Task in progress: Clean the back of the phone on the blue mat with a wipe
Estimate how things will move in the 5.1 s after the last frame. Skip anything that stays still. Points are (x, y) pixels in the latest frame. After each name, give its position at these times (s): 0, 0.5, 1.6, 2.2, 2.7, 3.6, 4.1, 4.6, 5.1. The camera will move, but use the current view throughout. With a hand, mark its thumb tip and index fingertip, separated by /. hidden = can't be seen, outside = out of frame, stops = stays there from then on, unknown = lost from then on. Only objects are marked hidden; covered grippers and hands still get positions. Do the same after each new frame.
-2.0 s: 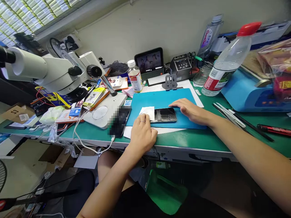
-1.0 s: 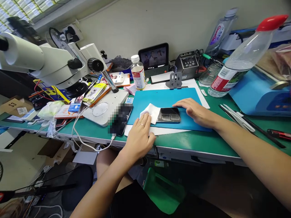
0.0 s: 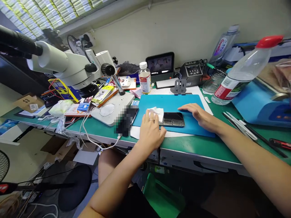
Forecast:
white cleaning wipe: (156, 114) (164, 117) (155, 117) (157, 119) (165, 117) (168, 117) (168, 120) (166, 123) (182, 125)
left hand: (163, 127)/(158, 116) (173, 129)/(165, 118) (158, 114)/(154, 117) (159, 114)/(155, 117) (165, 113)/(163, 115) (166, 112)/(165, 115) (167, 115)/(165, 117) (165, 117)/(162, 119) (177, 117)/(176, 118)

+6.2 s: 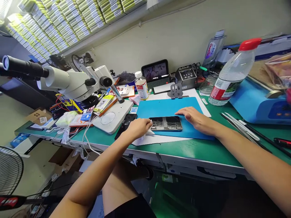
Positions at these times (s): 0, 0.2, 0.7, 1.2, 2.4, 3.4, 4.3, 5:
white cleaning wipe: (146, 133) (149, 130) (157, 126) (158, 125) (165, 126) (170, 128) (174, 131) (176, 132)
left hand: (151, 122)/(149, 128) (151, 122)/(150, 127) (156, 119)/(155, 122) (155, 118)/(154, 122) (161, 120)/(163, 121) (165, 119)/(164, 122) (177, 123)/(171, 125) (178, 123)/(174, 127)

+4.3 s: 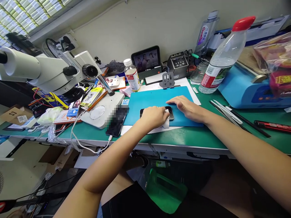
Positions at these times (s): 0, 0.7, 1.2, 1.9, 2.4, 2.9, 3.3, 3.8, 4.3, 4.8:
white cleaning wipe: (166, 121) (168, 122) (165, 118) (160, 115) (137, 96) (154, 101) stops
clear black-edged screen protector: (170, 113) (170, 113) (170, 113) (170, 113) (170, 113) (170, 113) (170, 113) (147, 114) (146, 116) (145, 117)
left hand: (169, 113)/(164, 115) (171, 113)/(166, 117) (169, 109)/(166, 113) (160, 108)/(156, 112) (139, 90)/(138, 96) (148, 118)/(140, 106) (148, 119)/(135, 102) stops
right hand: (179, 103)/(165, 105) (180, 103)/(164, 105) (179, 103)/(164, 105) (185, 101)/(166, 101) (176, 104)/(167, 102) (160, 113)/(158, 109) (143, 107)/(142, 110) (145, 107)/(143, 110) (143, 108)/(141, 112) (142, 109)/(142, 113)

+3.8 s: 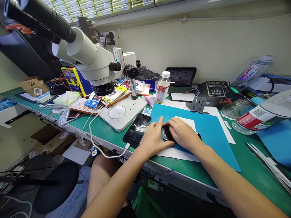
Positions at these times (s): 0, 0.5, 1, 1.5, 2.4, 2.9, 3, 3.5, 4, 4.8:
clear black-edged screen protector: (168, 133) (167, 135) (166, 136) (166, 136) (166, 136) (166, 136) (166, 136) (166, 136) (166, 136) (183, 138)
left hand: (173, 143)/(163, 116) (171, 144)/(162, 117) (172, 143)/(163, 117) (173, 144)/(164, 117) (172, 144)/(165, 120) (172, 144)/(167, 123) (172, 144)/(167, 124) (172, 143)/(168, 126) stops

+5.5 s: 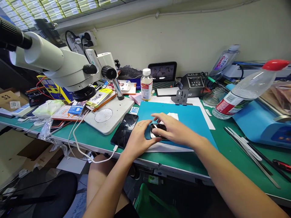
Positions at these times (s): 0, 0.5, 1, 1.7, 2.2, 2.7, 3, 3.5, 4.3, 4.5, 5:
white cleaning wipe: (173, 116) (173, 116) (172, 120) (165, 131) (162, 136) (157, 130) (163, 136) (182, 143) (188, 133) (183, 143) (162, 142)
clear black-edged screen protector: (165, 130) (170, 129) (199, 110) (192, 112) (182, 113) stops
left hand: (159, 137)/(154, 121) (167, 138)/(164, 123) (169, 118)/(166, 115) (162, 139)/(162, 138) (170, 148)/(164, 129) (167, 141)/(155, 124) (176, 151)/(165, 129) (201, 171)/(184, 135) (211, 154)/(188, 126) (200, 162)/(184, 134) (171, 157)/(164, 134)
right hand: (153, 129)/(150, 118) (170, 142)/(158, 119) (196, 111)/(209, 95) (194, 112)/(209, 93) (185, 120)/(192, 103) (190, 112)/(191, 103) (194, 109)/(195, 101) (200, 108)/(195, 101) stops

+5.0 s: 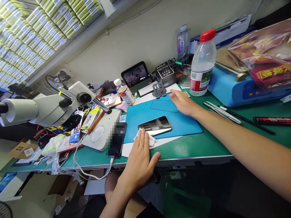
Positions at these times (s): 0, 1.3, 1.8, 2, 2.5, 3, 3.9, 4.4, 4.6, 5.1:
white cleaning wipe: (147, 139) (154, 133) (167, 124) (151, 130) (162, 133) (140, 136) (152, 125) (159, 130) (165, 125) (168, 126)
left hand: (158, 150)/(149, 130) (169, 141)/(154, 125) (188, 134)/(166, 118) (163, 135)/(150, 123) (180, 143)/(161, 126) (146, 142)/(140, 131) (160, 129)/(156, 121) (165, 135)/(163, 127) (172, 129)/(166, 122) (176, 132)/(169, 124)

